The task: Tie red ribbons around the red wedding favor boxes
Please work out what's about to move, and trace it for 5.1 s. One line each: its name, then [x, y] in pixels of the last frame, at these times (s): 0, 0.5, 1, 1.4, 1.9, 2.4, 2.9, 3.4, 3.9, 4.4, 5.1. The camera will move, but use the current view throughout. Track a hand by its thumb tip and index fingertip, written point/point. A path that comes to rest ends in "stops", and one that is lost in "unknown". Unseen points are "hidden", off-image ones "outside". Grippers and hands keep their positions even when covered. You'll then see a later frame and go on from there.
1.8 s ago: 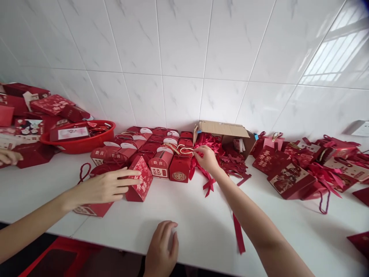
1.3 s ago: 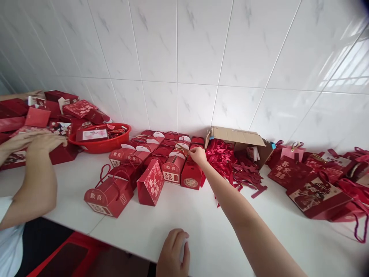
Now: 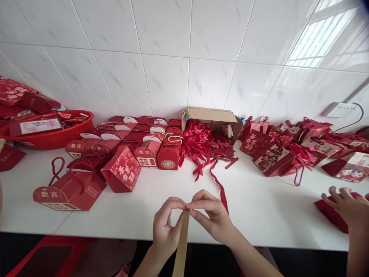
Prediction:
gold handle strap: [182, 242] [188, 257] [190, 259] [184, 254] [279, 232] [192, 255] [192, 245] [191, 239] [194, 240] [165, 265] [173, 243]
red floral favor box: [122, 169] [122, 169] [122, 169] [122, 169] [122, 169] [139, 180] [190, 210] [188, 213] [188, 215] [190, 214] [192, 221]
left hand: [187, 212]/[187, 211] [182, 223]/[191, 221] [186, 224]/[191, 227] [176, 225]/[181, 225] [116, 186]/[93, 181] [128, 172]/[112, 163] [181, 206]/[185, 199] [181, 206]/[185, 202] [181, 212]/[186, 209] [175, 246]/[180, 245] [171, 229]/[182, 228]
right hand: [191, 213]/[185, 206] [196, 227]/[188, 229] [191, 231]/[185, 236] [186, 228]/[178, 235] [241, 198]/[245, 199] [194, 231]/[188, 233] [194, 211]/[191, 213] [196, 207]/[191, 208] [195, 208]/[198, 197] [194, 226]/[200, 228] [192, 243]/[195, 249]

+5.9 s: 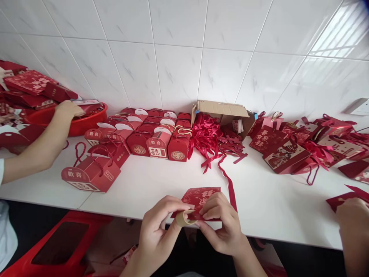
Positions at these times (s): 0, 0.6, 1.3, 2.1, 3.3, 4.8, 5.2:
gold handle strap: [181, 219] [184, 218] [187, 218] [190, 221] [202, 239] [216, 187] [284, 143]
red floral favor box: [200, 202] [199, 202] [198, 206] [201, 206] [201, 205] [212, 202] [266, 160]
left hand: [184, 213]/[190, 211] [186, 217]/[192, 215] [187, 217]/[193, 209] [190, 215]/[195, 212] [188, 223]/[196, 212] [191, 197]/[184, 178] [180, 205]/[178, 195]
right hand: [199, 221]/[205, 221] [198, 220]/[205, 220] [197, 221]/[205, 220] [199, 220]/[207, 219] [203, 224]/[212, 232] [223, 213]/[222, 194] [347, 179]/[343, 192]

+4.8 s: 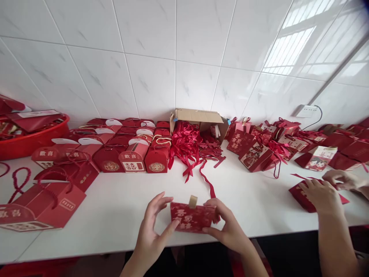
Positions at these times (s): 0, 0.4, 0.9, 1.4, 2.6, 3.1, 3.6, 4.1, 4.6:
gold handle strap: [193, 202] [252, 146] [255, 141] stops
red floral favor box: [192, 218] [241, 163] [247, 155] stops
red favor box with rounded flaps and cord handles: [42, 205] [42, 205] [42, 205] [75, 222] [180, 186] [182, 182] [183, 202] [180, 205] [183, 206]
dark red favor box with gold emblem: [75, 173] [75, 173] [75, 173] [75, 173] [133, 184] [131, 181] stops
red satin ribbon: [210, 185] [210, 185] [210, 185] [210, 190] [217, 190] [223, 197] [212, 192] [212, 197] [214, 191]
left hand: [171, 216]/[163, 196] [161, 226]/[159, 215] unknown
right hand: [206, 226]/[203, 206] [299, 172]/[299, 185] [238, 165]/[254, 158] [220, 217]/[213, 208] [232, 213]/[233, 219] [236, 209]/[241, 219] [216, 203]/[207, 204] [225, 196]/[223, 201] [210, 187]/[213, 190]

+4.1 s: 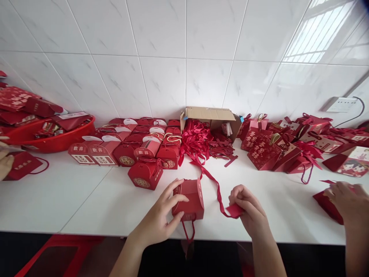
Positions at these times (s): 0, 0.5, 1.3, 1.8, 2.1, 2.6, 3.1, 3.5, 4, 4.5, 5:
red satin ribbon: [219, 194] [219, 189] [210, 179] [197, 180] [191, 182] [183, 185] [180, 189] [179, 190] [177, 190] [171, 193] [172, 195]
left hand: [178, 211]/[187, 203] [189, 194]/[195, 191] [192, 188]/[194, 193] [181, 183]/[183, 180] [173, 206]/[173, 196] [165, 200]/[163, 192] [166, 204]/[163, 194] [165, 205]/[162, 194] [166, 207]/[163, 195] [165, 200]/[164, 191] [140, 204]/[136, 210]
right hand: [234, 195]/[232, 199] [219, 185]/[221, 188] [209, 185]/[209, 187] [198, 178]/[196, 184] unknown

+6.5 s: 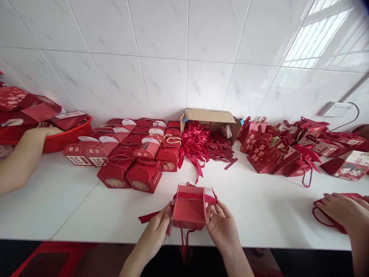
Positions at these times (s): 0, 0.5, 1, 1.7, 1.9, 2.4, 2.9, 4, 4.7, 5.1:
red satin ribbon: [189, 196] [189, 195] [189, 196] [190, 196] [190, 198] [190, 203] [190, 206] [190, 206] [192, 172] [190, 173]
left hand: [172, 209]/[177, 216] [170, 211]/[173, 200] [152, 201]/[154, 197] [125, 183]/[127, 184] [137, 166]/[135, 160] [173, 157]/[170, 151] [173, 156]/[170, 153] [174, 157]/[175, 157] [199, 168]/[191, 150] [187, 163]/[189, 155]

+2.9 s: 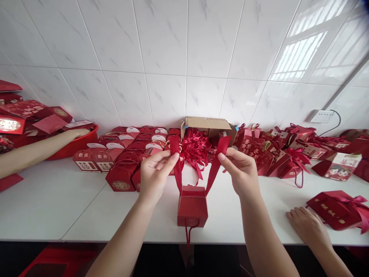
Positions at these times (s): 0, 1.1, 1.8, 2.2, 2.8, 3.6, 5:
red satin ribbon: [193, 194] [193, 194] [194, 167] [192, 169] [193, 179] [191, 195] [191, 195]
left hand: [178, 155]/[176, 153] [179, 156]/[180, 156] [199, 165]/[193, 151] [190, 161]/[191, 155] [168, 169]/[167, 156] [174, 195]/[172, 190] [169, 219]/[173, 220]
right hand: [219, 156]/[218, 158] [217, 157]/[215, 156] [201, 165]/[193, 162] [204, 167]/[191, 171] [228, 183]/[223, 182] [217, 194]/[214, 187] [219, 211]/[210, 213]

